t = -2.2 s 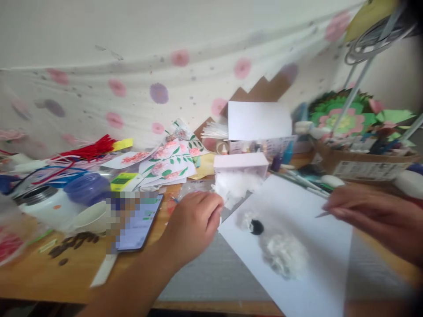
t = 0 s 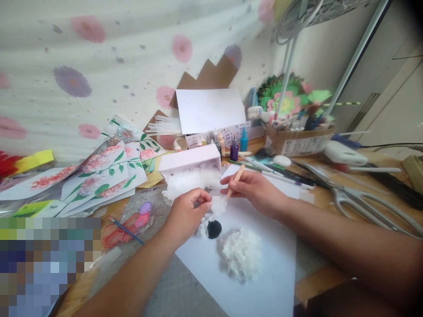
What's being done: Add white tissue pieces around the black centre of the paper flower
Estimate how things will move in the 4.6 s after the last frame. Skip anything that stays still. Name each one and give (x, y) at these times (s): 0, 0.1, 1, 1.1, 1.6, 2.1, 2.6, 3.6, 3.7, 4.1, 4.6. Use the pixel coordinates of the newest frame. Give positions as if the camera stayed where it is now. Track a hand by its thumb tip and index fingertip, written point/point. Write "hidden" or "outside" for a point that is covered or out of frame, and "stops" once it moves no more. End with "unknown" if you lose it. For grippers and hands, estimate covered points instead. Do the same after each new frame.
thin wooden stick: (236, 180) (234, 180) (223, 210) (221, 211) (229, 198) (223, 214) (232, 192) (216, 212) (217, 213) (225, 196) (231, 190)
white tissue piece: (218, 203) (218, 205) (217, 220) (216, 221) (216, 215) (213, 217) (216, 217) (214, 218) (215, 218) hidden hidden
left hand: (210, 202)/(211, 203) (210, 202)/(211, 203) (207, 217)/(214, 221) (206, 217)/(214, 221) (208, 215)/(213, 217) (213, 211)/(213, 213) (210, 210)/(212, 214) (207, 216)/(213, 216) (209, 219)/(213, 216) (213, 215)/(212, 220) (213, 221)/(218, 229)
right hand: (228, 182)/(225, 184) (226, 183)/(225, 185) (221, 208)/(224, 211) (220, 210)/(222, 212) (222, 200)/(230, 204) (219, 208)/(221, 211) (224, 195)/(230, 201) (215, 210)/(220, 214) (214, 210)/(219, 214) (218, 204)/(224, 207) (228, 189)/(232, 193)

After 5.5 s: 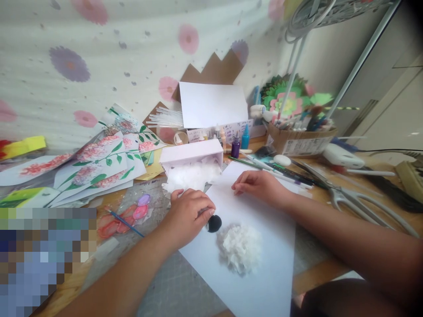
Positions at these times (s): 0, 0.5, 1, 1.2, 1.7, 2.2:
thin wooden stick: (237, 191) (230, 198) (230, 194) (222, 205) (218, 208) (219, 211)
right hand: (234, 188)/(238, 192) (228, 193)/(234, 197) (222, 200)/(229, 205) (221, 201)/(229, 205) (216, 203)/(222, 209) (218, 201)/(225, 204)

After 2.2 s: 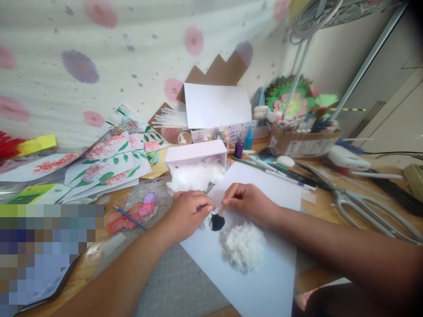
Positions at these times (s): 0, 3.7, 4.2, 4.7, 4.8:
thin wooden stick: (223, 210) hidden (255, 211) (256, 199) (252, 196)
left hand: (211, 204)/(216, 212) outside unknown

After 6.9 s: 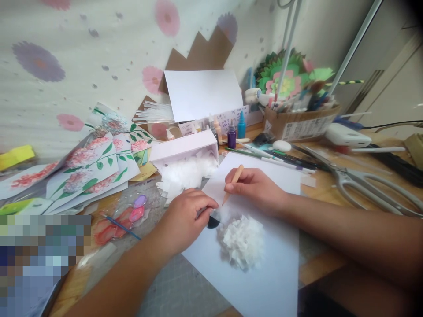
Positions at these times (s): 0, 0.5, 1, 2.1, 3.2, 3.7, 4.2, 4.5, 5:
thin wooden stick: (233, 184) (221, 200) (231, 181) (231, 181) (228, 193) (221, 207) (220, 209) (236, 180) (234, 180)
white tissue piece: hidden hidden hidden (187, 189) (219, 219) (217, 218) (218, 216) (218, 212) (218, 212)
left hand: (210, 208)/(220, 211) (207, 205)/(215, 209) (190, 191)/(192, 191) (189, 195)/(186, 198) (212, 216)/(212, 214) (209, 216)/(214, 214) (209, 211)/(212, 212) (180, 188)/(182, 187) (181, 194)/(178, 185)
right hand: (223, 188)/(229, 192) (217, 202)/(224, 207) (223, 184)/(227, 190) (226, 184)/(229, 189) (217, 204)/(223, 206) (219, 207)/(227, 211) (220, 206)/(226, 209) (226, 182)/(231, 188) (225, 184)/(233, 189)

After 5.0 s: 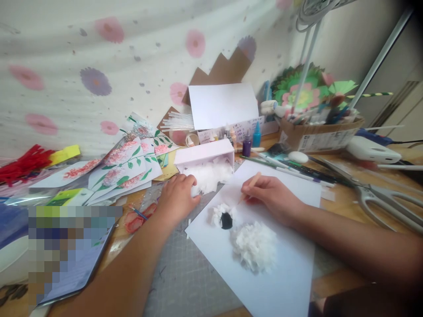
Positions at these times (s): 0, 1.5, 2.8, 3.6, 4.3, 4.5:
thin wooden stick: (251, 186) (238, 206) (244, 202) (243, 200) (251, 194) (245, 202)
white tissue piece: (195, 190) (226, 209) (233, 229) (232, 217) (236, 221) (236, 222)
left hand: (199, 194)/(196, 186) (223, 212)/(223, 208) (229, 242)/(225, 230) (230, 221)/(226, 225) (229, 217)/(226, 222) (230, 216)/(227, 221)
right hand: (242, 188)/(248, 194) (237, 207)/(246, 212) (239, 209)/(245, 213) (239, 205)/(245, 210) (243, 199)/(248, 203) (239, 209)/(245, 213)

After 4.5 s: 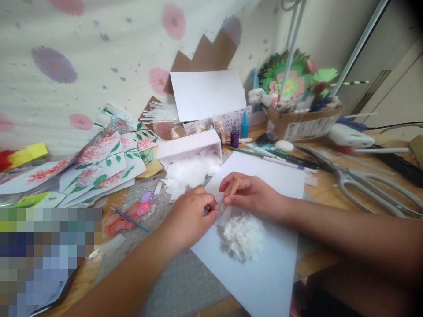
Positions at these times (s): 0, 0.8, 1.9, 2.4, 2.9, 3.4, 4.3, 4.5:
white tissue piece: hidden hidden (199, 187) (221, 215) (224, 211) (216, 217) stops
left hand: (217, 209)/(215, 215) (196, 192)/(197, 194) (195, 188)/(193, 192) (215, 216)/(214, 221) (211, 213)/(213, 218) (211, 202)/(210, 207) (196, 196)/(198, 200) (199, 195)/(197, 200)
right hand: (225, 202)/(231, 205) (223, 199)/(229, 203) (226, 201)/(227, 203) (224, 201)/(229, 203) (226, 198)/(231, 201) (223, 209)/(225, 212) (225, 202)/(226, 205) (221, 203)/(220, 205)

